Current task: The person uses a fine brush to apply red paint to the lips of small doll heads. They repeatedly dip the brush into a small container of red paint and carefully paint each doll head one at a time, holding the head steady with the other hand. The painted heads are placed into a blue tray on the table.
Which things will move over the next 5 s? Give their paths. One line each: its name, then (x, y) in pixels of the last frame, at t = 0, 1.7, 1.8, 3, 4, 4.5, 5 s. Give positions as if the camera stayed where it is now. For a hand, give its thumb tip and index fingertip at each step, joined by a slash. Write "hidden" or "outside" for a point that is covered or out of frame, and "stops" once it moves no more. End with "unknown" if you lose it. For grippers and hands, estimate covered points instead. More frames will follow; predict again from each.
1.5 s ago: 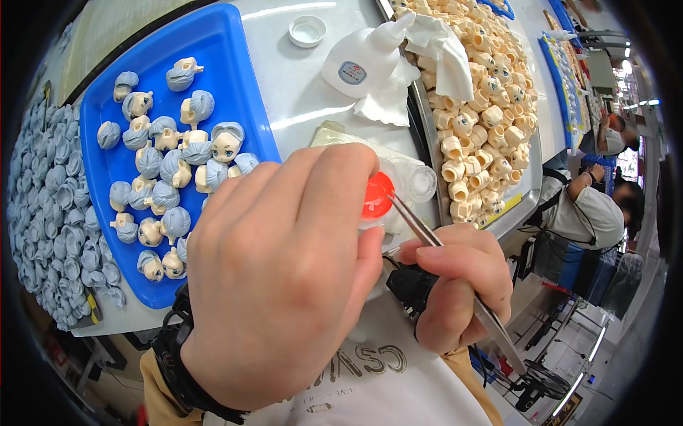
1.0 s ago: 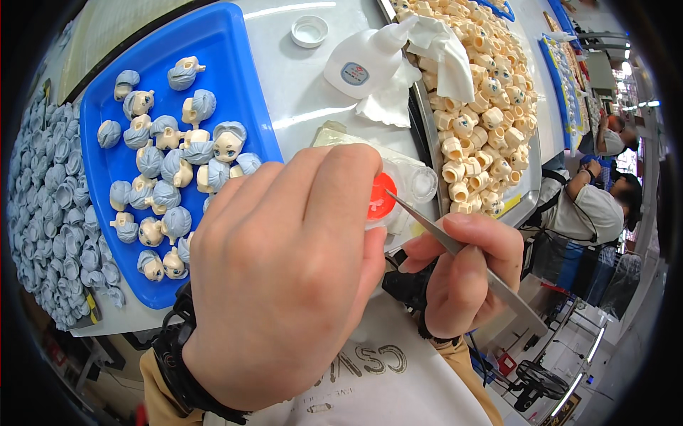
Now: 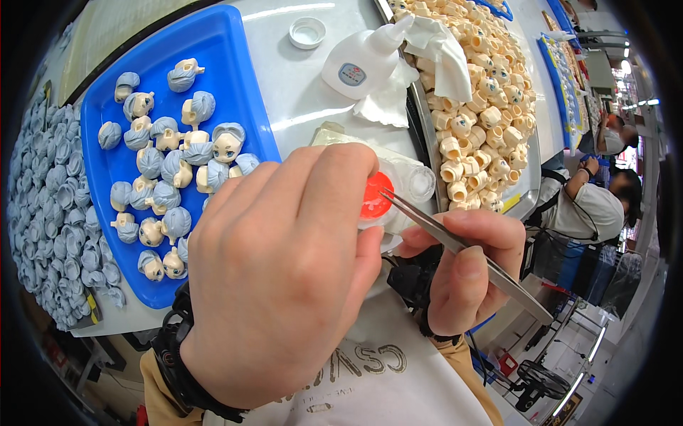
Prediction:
metal tweezers: (467, 256) (464, 289) (465, 289) (425, 282) (424, 285) (417, 283) (444, 289)
right hand: (459, 258)/(456, 210) (422, 268)/(431, 249) (419, 269)/(427, 250) (385, 273)/(392, 261) (381, 271)/(384, 251) (376, 271)/(382, 253) (406, 278)/(403, 249)

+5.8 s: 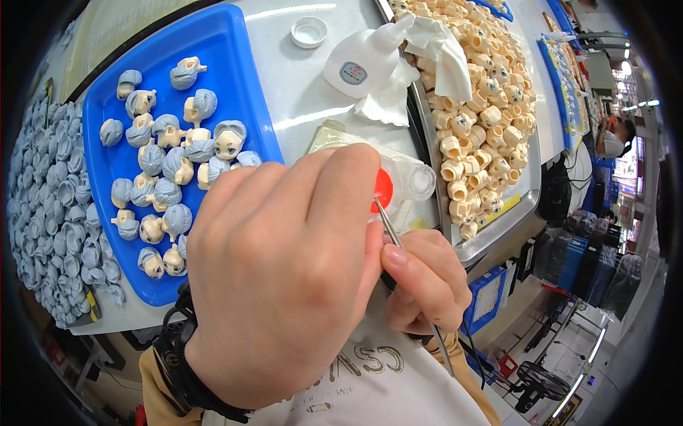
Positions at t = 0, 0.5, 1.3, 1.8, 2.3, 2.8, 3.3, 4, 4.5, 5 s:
metal tweezers: (416, 284) (439, 291) (420, 284) (452, 280) (424, 282) (445, 286) (449, 279) (444, 290) (450, 281) (446, 285)
right hand: (378, 263)/(383, 250) (400, 271)/(403, 250) (374, 263)/(384, 248) (406, 262)/(403, 232) (381, 260)/(385, 241) (415, 271)/(419, 250) (423, 261)/(426, 227) (399, 272)/(414, 254) (414, 262)/(422, 233) (396, 273)/(411, 251)

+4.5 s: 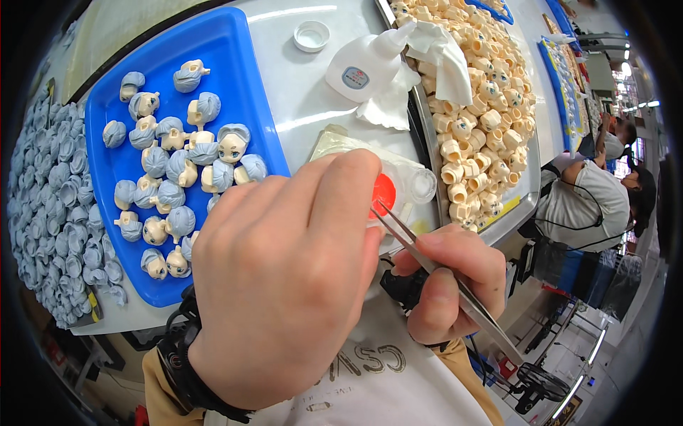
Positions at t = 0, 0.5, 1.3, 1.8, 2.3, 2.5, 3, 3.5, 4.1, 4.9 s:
metal tweezers: (449, 282) (446, 286) (452, 280) (468, 272) (471, 258) (468, 256) (470, 273) (456, 281) (463, 266) (450, 282)
right hand: (414, 264)/(422, 235) (396, 275)/(411, 253) (408, 271)/(415, 249) (410, 281)/(436, 243) (415, 273)/(440, 236) (416, 268)/(435, 238) (418, 270)/(446, 242) (410, 286)/(424, 250) (403, 274)/(438, 236) (400, 279)/(438, 255)

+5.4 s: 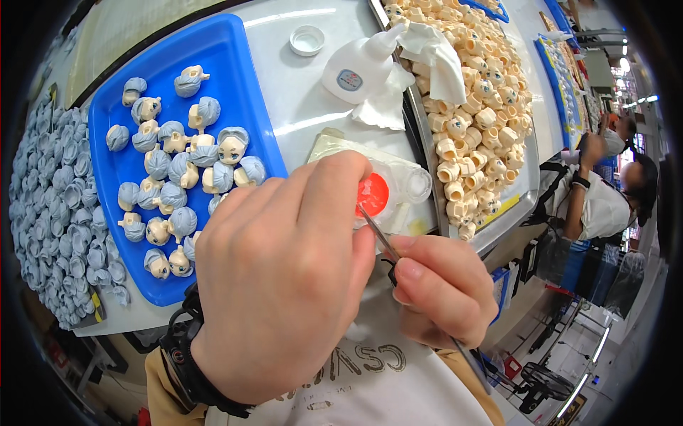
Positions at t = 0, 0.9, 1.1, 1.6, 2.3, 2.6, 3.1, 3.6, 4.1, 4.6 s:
metal tweezers: (427, 296) (375, 287) (376, 291) (427, 289) (419, 292) (455, 291) (436, 284) (422, 269) (450, 283) (439, 279)
left hand: (337, 233)/(356, 177) (327, 216)/(343, 171) (334, 219)/(346, 173) (355, 222)/(349, 180) (341, 231)/(354, 178) (345, 230)/(356, 176) stops
right hand: (378, 280)/(396, 260) (354, 259)/(368, 238) (348, 257)/(358, 245) (376, 252)/(395, 241) (372, 270)/(392, 258) (390, 269)/(428, 253) (410, 267)/(419, 250) (378, 247)/(406, 239) (406, 269)/(438, 248) (391, 260)/(431, 253)

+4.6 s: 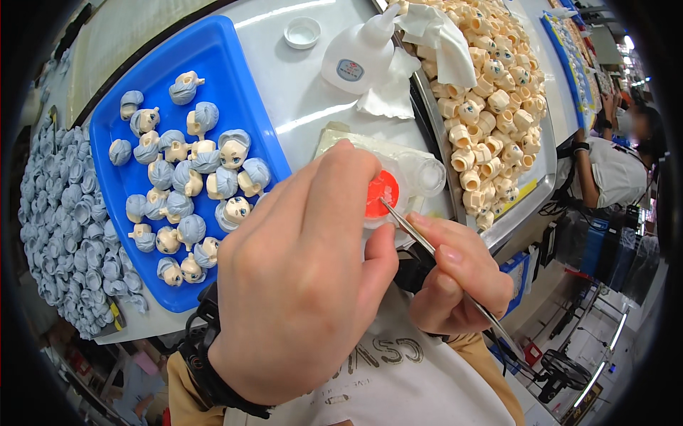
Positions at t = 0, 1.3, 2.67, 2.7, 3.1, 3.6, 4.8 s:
metal tweezers: (454, 277) (446, 249) (424, 259) (426, 267) (456, 270) (435, 264) (443, 254)
right hand: (405, 257)/(443, 251) (435, 266)/(446, 236) (385, 263)/(420, 248) (381, 263)/(417, 248) (425, 266)/(448, 253) (393, 259)/(432, 254) (404, 254)/(433, 241)

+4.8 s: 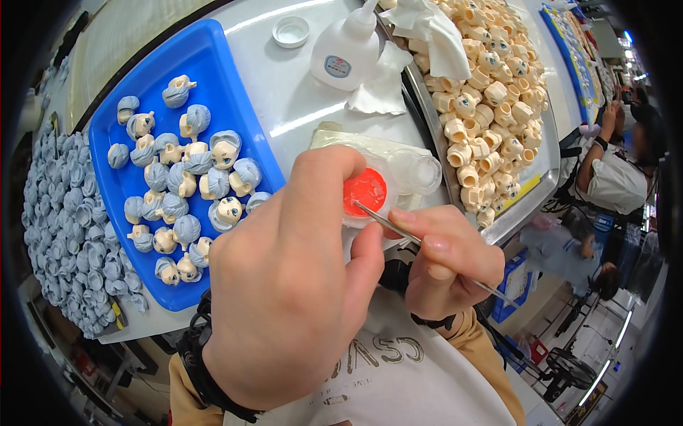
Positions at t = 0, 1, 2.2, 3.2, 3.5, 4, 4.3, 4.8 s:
metal tweezers: (438, 253) (452, 254) (431, 264) (476, 289) (494, 320) (504, 414) (487, 267) (504, 245)
left hand: (347, 232)/(349, 172) (351, 232)/(348, 170) (346, 234)/(351, 171) (357, 235)/(352, 159) (347, 263)/(352, 185) (241, 406)/(234, 389) (202, 346)/(201, 345) (196, 341)/(193, 349)
right hand: (398, 253)/(426, 240) (429, 257)/(440, 236) (389, 276)/(423, 256) (415, 265)/(444, 252) (447, 312)/(468, 301) outside/(442, 416) (427, 245)/(447, 234) (448, 237)/(462, 218)

